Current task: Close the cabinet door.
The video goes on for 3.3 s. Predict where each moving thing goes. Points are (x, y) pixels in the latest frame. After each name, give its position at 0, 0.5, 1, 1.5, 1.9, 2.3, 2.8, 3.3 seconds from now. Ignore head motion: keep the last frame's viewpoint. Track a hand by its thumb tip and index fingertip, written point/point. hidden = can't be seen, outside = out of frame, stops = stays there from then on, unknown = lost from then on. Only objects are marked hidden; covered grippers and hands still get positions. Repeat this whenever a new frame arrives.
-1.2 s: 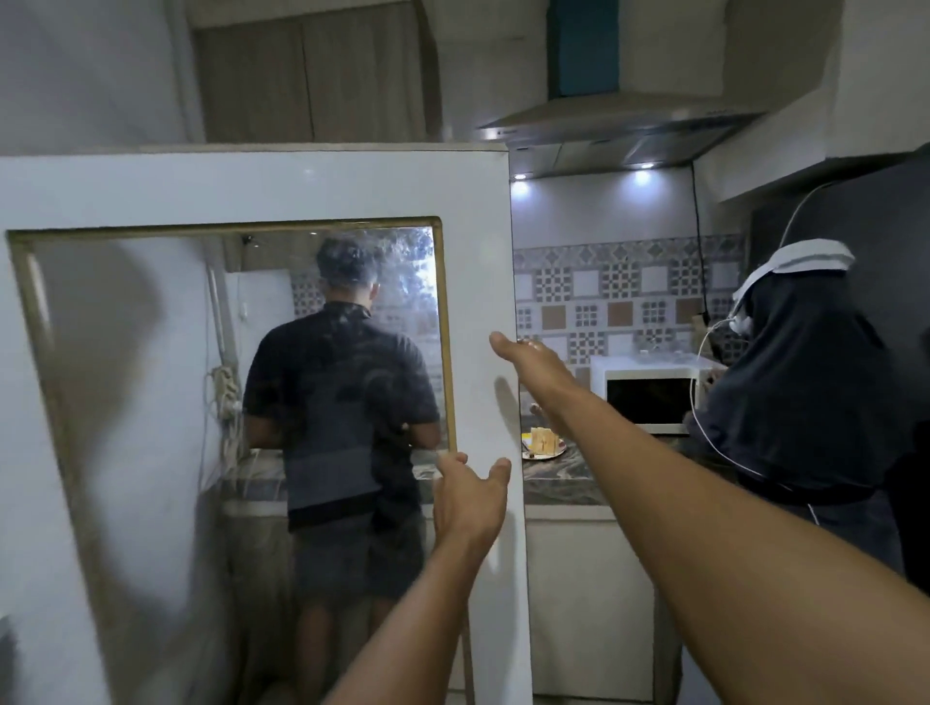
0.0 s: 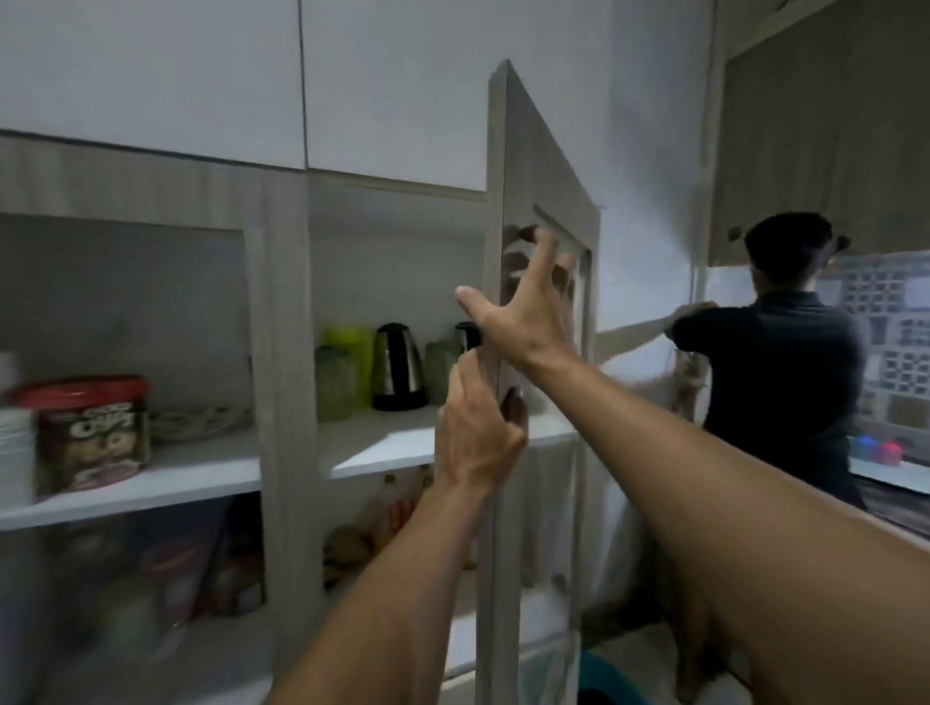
wood-framed glass cabinet door: (549, 429) (506, 374) (450, 363) (434, 361) (435, 365) (434, 365) (425, 361) (440, 364)
left hand: (517, 387)/(487, 353) (395, 410)/(366, 385) (319, 364)/(349, 368) (314, 357)/(341, 359) (313, 360)/(338, 361) (352, 389)/(310, 346) (355, 408)/(304, 333) (345, 416)/(313, 335)
right hand: (455, 288)/(525, 235) (346, 302)/(408, 246) (308, 298)/(364, 259) (301, 297)/(353, 262) (300, 297)/(351, 263) (306, 299)/(348, 267) (334, 297)/(351, 280) (335, 307)/(348, 282)

